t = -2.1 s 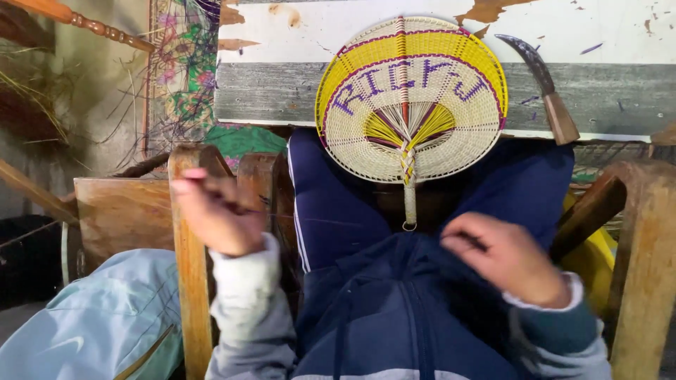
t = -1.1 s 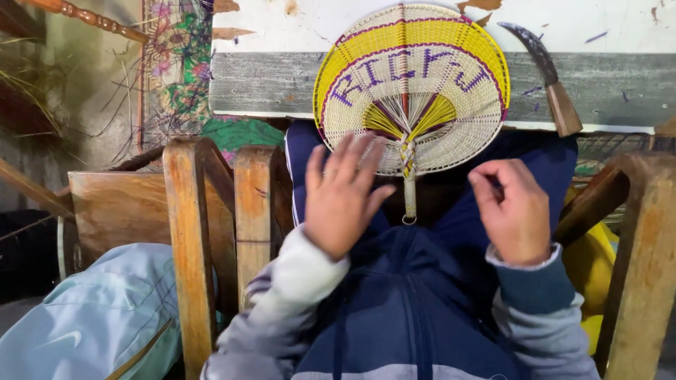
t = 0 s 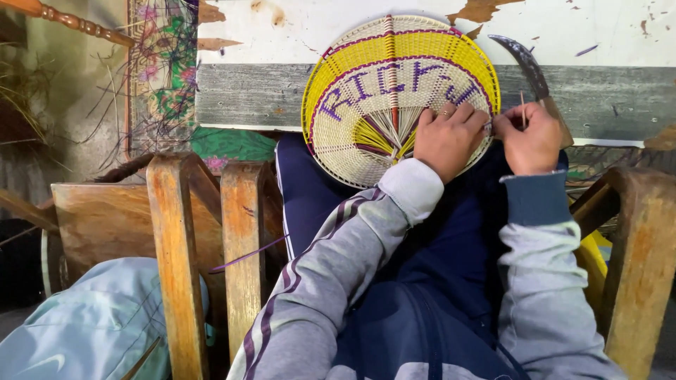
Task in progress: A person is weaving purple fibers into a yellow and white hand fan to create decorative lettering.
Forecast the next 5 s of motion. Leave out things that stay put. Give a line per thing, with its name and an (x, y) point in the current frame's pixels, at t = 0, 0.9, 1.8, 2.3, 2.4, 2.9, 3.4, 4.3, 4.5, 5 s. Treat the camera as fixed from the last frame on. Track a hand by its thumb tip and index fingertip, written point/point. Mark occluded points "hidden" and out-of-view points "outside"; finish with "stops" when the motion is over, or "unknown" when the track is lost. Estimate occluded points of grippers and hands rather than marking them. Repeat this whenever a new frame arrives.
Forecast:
yellow and white woven hand fan: (400, 103) (399, 113) (397, 123) (399, 125) (398, 124) (399, 124) (400, 125) (396, 126) stops
long purple fiber strip: (254, 252) (216, 300) (215, 319) (223, 316) (223, 316) hidden hidden (417, 96) stops
thin wooden weaving needle: (523, 111) hidden hidden hidden hidden (531, 116) (530, 110) (519, 95) stops
left hand: (488, 127)/(478, 123) (382, 91)/(381, 93) (392, 114)/(390, 116) (397, 108)/(390, 113) (397, 107)/(390, 113) (397, 105)/(389, 111) (396, 104)/(391, 109) (402, 99)/(389, 97) (404, 99)/(392, 99) (409, 94)/(395, 97)
right hand: (498, 120)/(504, 117) (499, 114)/(498, 94) (493, 94)/(502, 91) (450, 92)/(454, 90) (451, 91)/(451, 91) (438, 99)/(432, 102) (435, 98)/(431, 105) (426, 99)/(438, 101) stops

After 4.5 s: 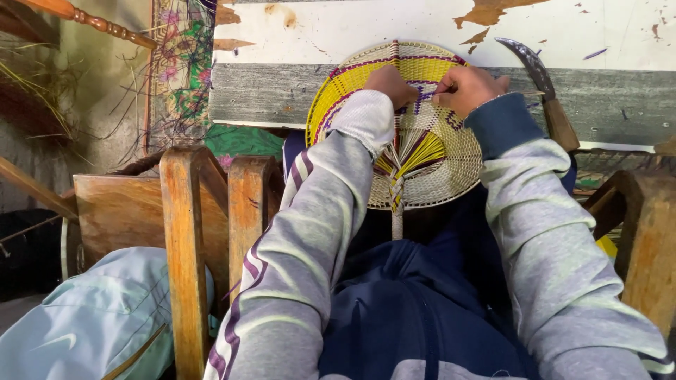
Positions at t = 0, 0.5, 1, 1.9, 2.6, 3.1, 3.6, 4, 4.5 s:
long purple fiber strip: (425, 94) (427, 95) (426, 94) (426, 95) (425, 94) (425, 94) (243, 255) (242, 245) (246, 236)
thin wooden weaving needle: (526, 93) (527, 94) (529, 95) (537, 102) (536, 102) (533, 101) (533, 101) (534, 102) hidden
left hand: (411, 97)/(399, 97) (416, 93)/(402, 96) (408, 97)/(403, 101) (415, 97)/(399, 83) stops

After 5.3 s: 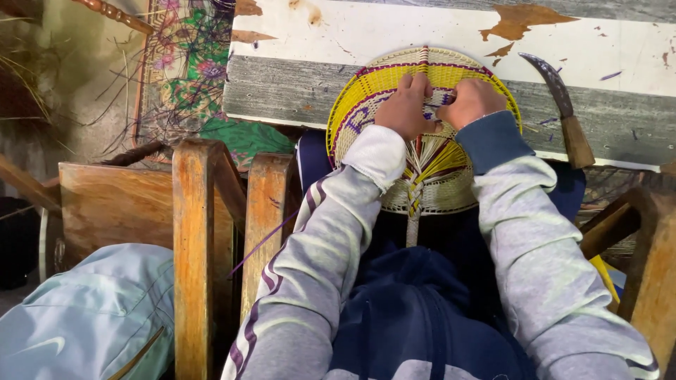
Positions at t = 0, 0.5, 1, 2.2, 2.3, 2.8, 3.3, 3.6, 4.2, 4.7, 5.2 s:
yellow and white woven hand fan: (423, 130) (415, 137) (417, 140) (417, 141) (416, 141) (417, 141) (417, 140) (420, 141) (422, 142) (412, 143) (412, 143)
long purple fiber strip: (264, 242) (258, 253) (254, 280) (258, 283) (257, 283) (256, 286) (255, 289) (234, 180) (465, 109) (447, 115) (450, 115)
thin wooden weaving needle: hidden hidden hidden (562, 142) (560, 139) (553, 134) (555, 126) (558, 124) (551, 126) (552, 127) (557, 129)
left hand: (439, 131)/(427, 97) (429, 136)/(419, 104) (444, 111)/(447, 107) (455, 97)/(450, 98) (452, 97)/(448, 98) (451, 96)/(447, 100) (469, 101)/(466, 100) (454, 107)/(449, 111) (468, 112)/(467, 111) (440, 119)/(428, 92) (443, 118)/(427, 89)
right hand: (438, 107)/(456, 114) (451, 115)/(463, 115) (446, 118)/(452, 113) (469, 117)/(474, 118) (465, 114)/(470, 118) (463, 115)/(471, 117) (462, 111)/(475, 128) (478, 108)/(477, 112) (453, 113)/(470, 116) (457, 115)/(471, 118) (464, 118)/(476, 120)

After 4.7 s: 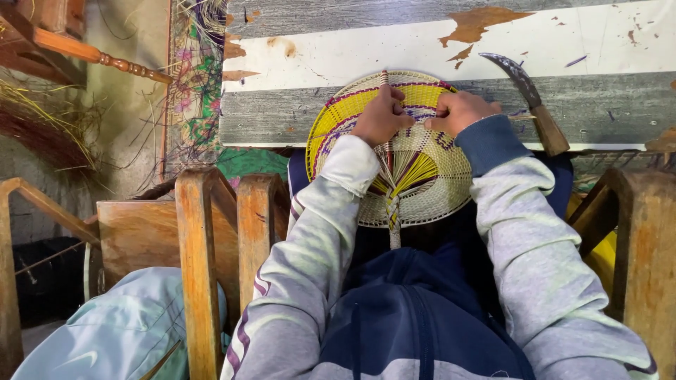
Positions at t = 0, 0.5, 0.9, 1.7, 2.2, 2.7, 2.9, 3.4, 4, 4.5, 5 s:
left hand: (413, 123)/(401, 99) (416, 122)/(398, 97) (413, 119)/(398, 94) (413, 123)/(401, 96) (408, 121)/(399, 92) (415, 122)/(405, 95) (419, 116)/(410, 98) (413, 122)/(403, 98) (412, 123)/(406, 99) (402, 105)/(405, 97) (399, 103)/(405, 97)
right hand: (426, 117)/(441, 119) (432, 119)/(443, 119) (431, 118)/(442, 116) (434, 120)/(443, 119) (435, 120)/(444, 120) (432, 119)/(444, 119) (432, 120)/(443, 120) (433, 119)/(444, 120) (444, 109)/(452, 104) (416, 124)/(425, 128) (421, 121)/(437, 138)

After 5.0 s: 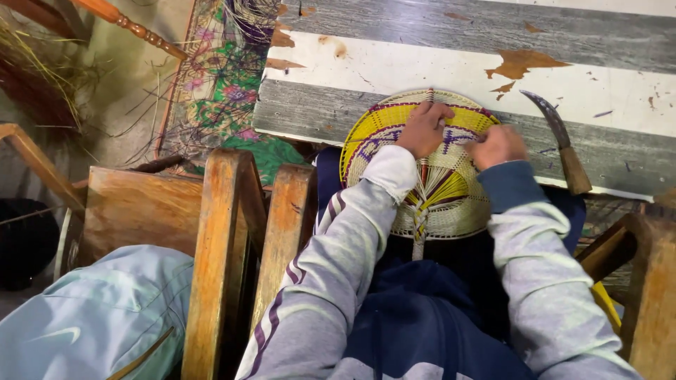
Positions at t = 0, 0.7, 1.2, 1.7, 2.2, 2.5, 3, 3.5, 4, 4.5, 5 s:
long purple fiber strip: (454, 134) (453, 136) (453, 135) (462, 133) (454, 135) (457, 137) (460, 140) (464, 137) (461, 139) (464, 138) (470, 137)
thin wooden weaving needle: hidden (481, 141) (480, 138) (479, 135) (464, 135) (487, 141) (490, 144) hidden hidden hidden hidden
left hand: (444, 121)/(450, 117) (444, 132)/(451, 117) (441, 128)/(450, 117) (447, 134)/(460, 130) (447, 140)/(454, 129) (447, 140)/(454, 128) (441, 137)/(454, 131) (464, 135)/(463, 138) (455, 129)/(454, 142) (453, 125)/(454, 137) (476, 127)/(470, 125)
right hand: (469, 142)/(481, 160) (467, 146)/(482, 141) (496, 160)/(500, 145) (479, 138)/(486, 150) (465, 144)/(469, 143) (501, 141)/(504, 144) (481, 150)/(496, 145) (483, 125)/(488, 124) (529, 124)/(532, 135) (479, 160)/(473, 153) (474, 156)/(469, 149)

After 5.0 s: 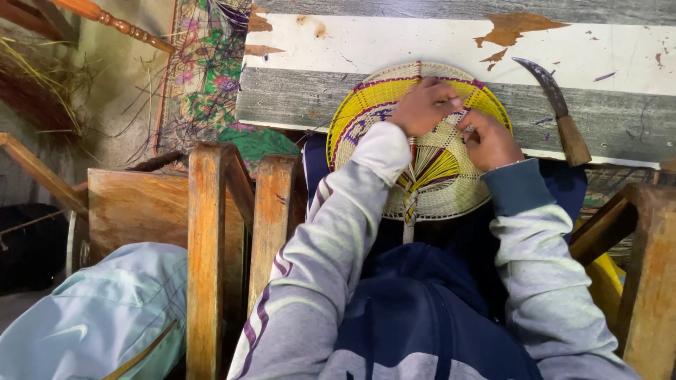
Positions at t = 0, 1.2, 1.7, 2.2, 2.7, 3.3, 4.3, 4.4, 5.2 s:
long purple fiber strip: (459, 114) (456, 120) (494, 127) (445, 120) (487, 126) (490, 125) (576, 148) (588, 171) (540, 195)
left hand: (464, 103)/(458, 101) (475, 93)/(480, 94) (441, 87)/(451, 88) (435, 112)/(445, 100) (439, 142)/(440, 89) stops
right hand: (465, 134)/(459, 127) (442, 126)/(455, 128) (538, 121)/(548, 127) (448, 123)/(463, 131) (521, 114)/(523, 127) (510, 128)/(504, 132) (506, 115)/(506, 121) (464, 121)/(474, 129) (465, 124)/(472, 128)

